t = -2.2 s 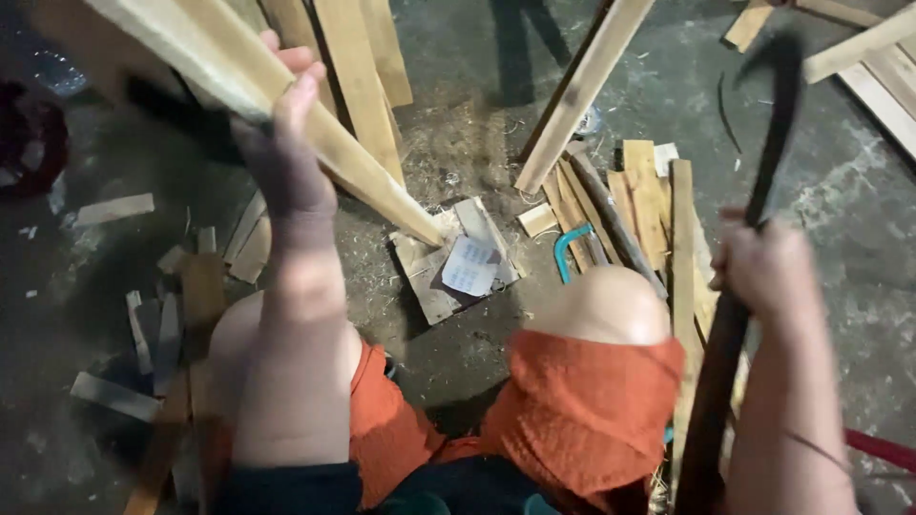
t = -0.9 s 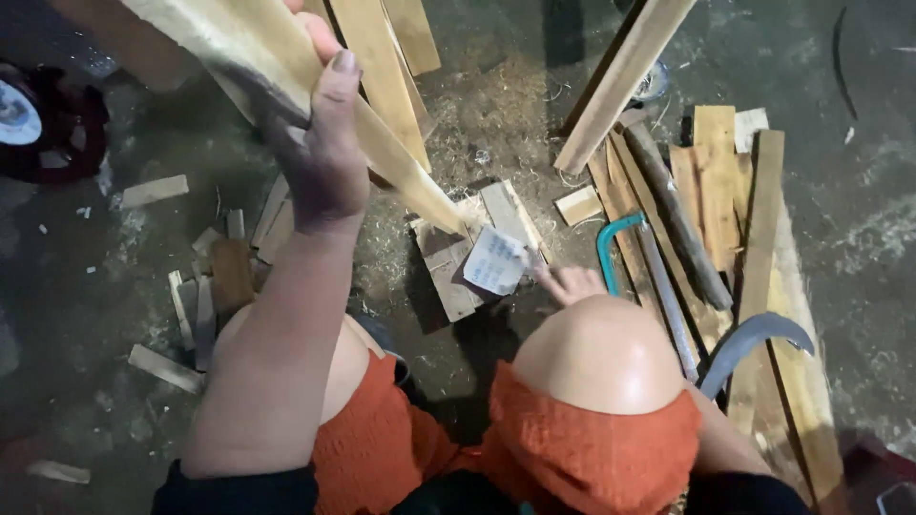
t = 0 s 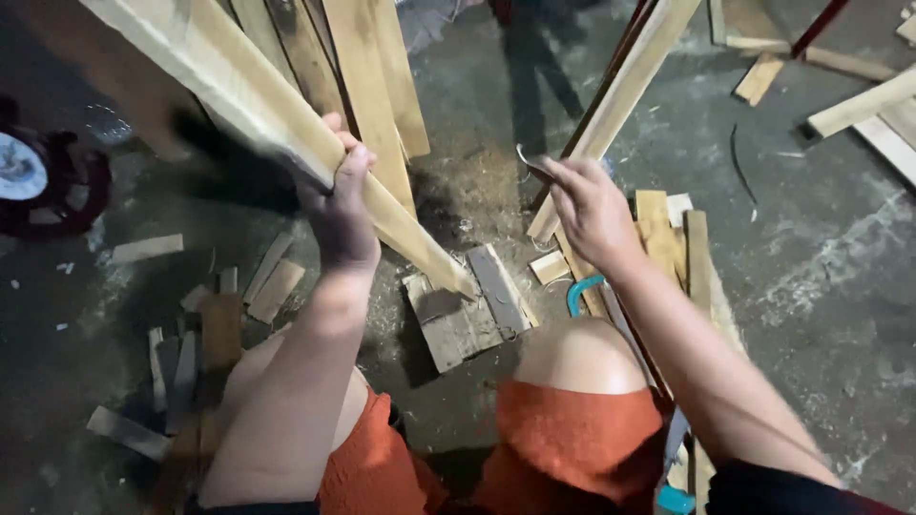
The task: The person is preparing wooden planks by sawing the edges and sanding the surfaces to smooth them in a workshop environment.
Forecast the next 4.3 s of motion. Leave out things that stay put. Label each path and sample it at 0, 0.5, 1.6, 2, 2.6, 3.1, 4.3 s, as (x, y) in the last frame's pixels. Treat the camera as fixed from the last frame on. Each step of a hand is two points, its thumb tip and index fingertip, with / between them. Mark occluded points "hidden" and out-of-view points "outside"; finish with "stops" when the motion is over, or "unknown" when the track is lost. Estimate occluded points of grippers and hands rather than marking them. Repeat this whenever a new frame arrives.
long pale wooden plank: (308, 143) (327, 112) (339, 125) (347, 148) (361, 162) (354, 159) (376, 161)
piece of sandpaper: (534, 164) (431, 172) (466, 228) (515, 268) (525, 272) stops
left hand: (358, 147)/(333, 124) (391, 147)/(389, 120) (386, 129)/(373, 107) (375, 146)/(371, 114) (388, 148)/(396, 142) (366, 135)/(363, 100) (391, 145)/(386, 102)
right hand: (551, 191)/(541, 164) (427, 215)/(421, 179) (472, 276)/(457, 238) (509, 288)/(504, 281) (519, 285)/(515, 287) (526, 295)/(520, 290) (517, 295)/(516, 293)

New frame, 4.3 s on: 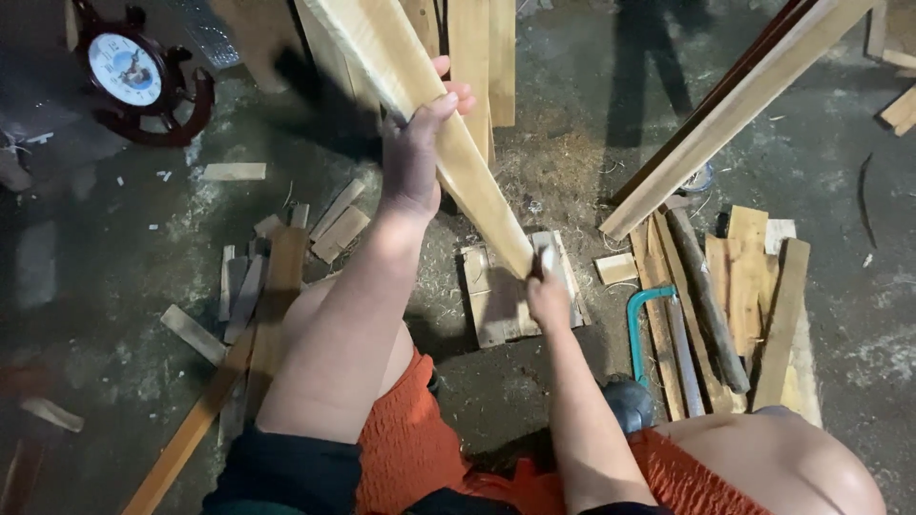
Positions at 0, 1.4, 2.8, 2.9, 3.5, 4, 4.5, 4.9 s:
long pale wooden plank: (429, 122) (401, 101) (429, 118) (427, 122) (415, 120) (413, 115) (410, 117) (422, 114)
piece of sandpaper: (544, 263) (497, 214) (526, 205) (547, 237) (524, 225) (518, 225) (554, 234) (546, 205)
left hand: (449, 105)/(444, 64) (405, 75)/(428, 61) (433, 94)/(458, 63) (426, 93)/(451, 60) (412, 79)/(425, 47) (404, 73)/(413, 49) (431, 77)/(395, 41) (444, 81)/(448, 88)
right hand: (536, 279)/(533, 277) (501, 258)/(493, 243) (509, 244)/(514, 201) (531, 266)/(540, 229) (506, 260)/(515, 212) (498, 264)/(515, 216) (539, 263)/(577, 216) (531, 238)/(528, 229)

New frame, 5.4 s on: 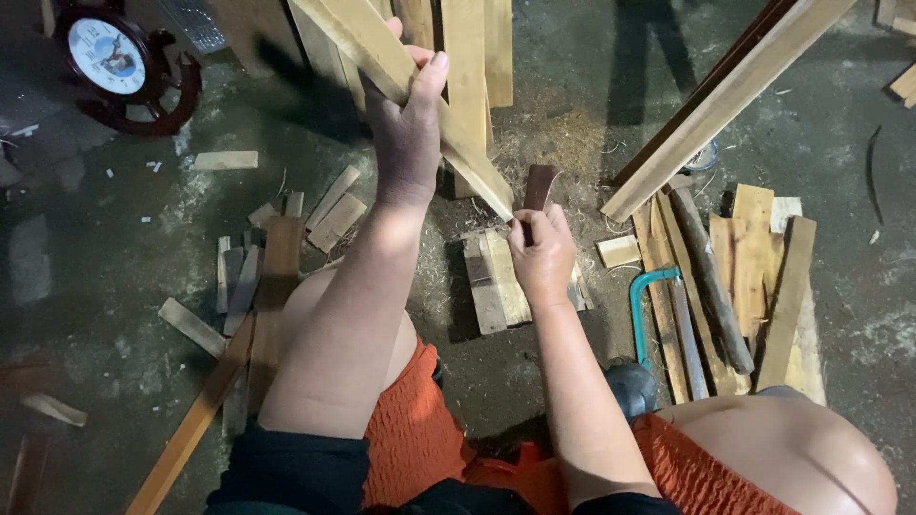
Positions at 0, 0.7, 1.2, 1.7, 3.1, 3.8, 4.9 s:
long pale wooden plank: (408, 93) (410, 94) (414, 98) (409, 91) (416, 109) (406, 103) (448, 124)
piece of sandpaper: (538, 189) (543, 187) (556, 199) (540, 183) (562, 243) (515, 193) (501, 287)
left hand: (439, 68)/(439, 71) (447, 72)/(446, 79) (451, 74)/(449, 87) (451, 75)/(432, 78) (436, 61)/(385, 37) (419, 67)/(413, 34) (449, 60)/(404, 57)
right hand: (516, 225)/(519, 218) (520, 224)/(524, 223) (542, 224)/(542, 229) (524, 223)/(523, 218) (546, 262)/(550, 266) (513, 240)/(513, 210) (774, 323)/(840, 262)

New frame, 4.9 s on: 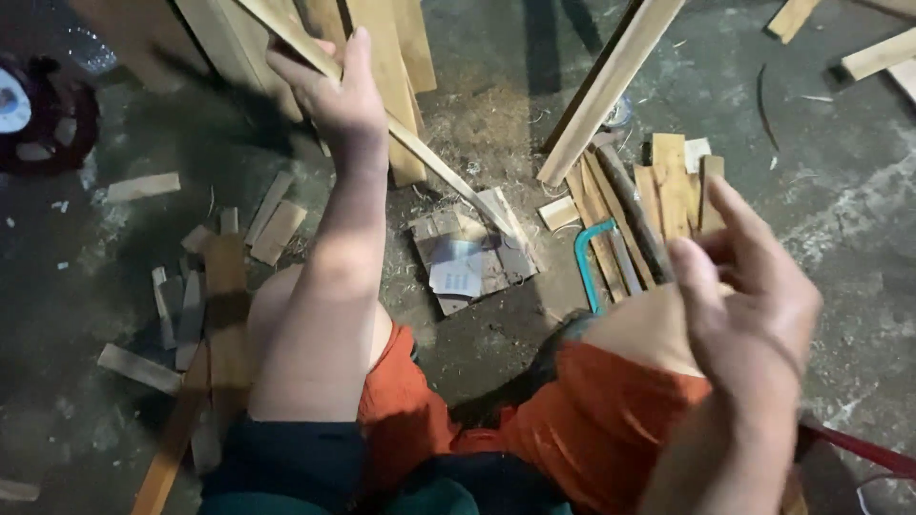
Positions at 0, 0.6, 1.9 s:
long pale wooden plank: (365, 103) (370, 87) (378, 72)
left hand: (354, 38)/(307, 39) (364, 35)/(305, 9) (378, 28)/outside
right hand: (678, 246)/(723, 181) (559, 229)/(555, 214) (502, 213)/(503, 201)

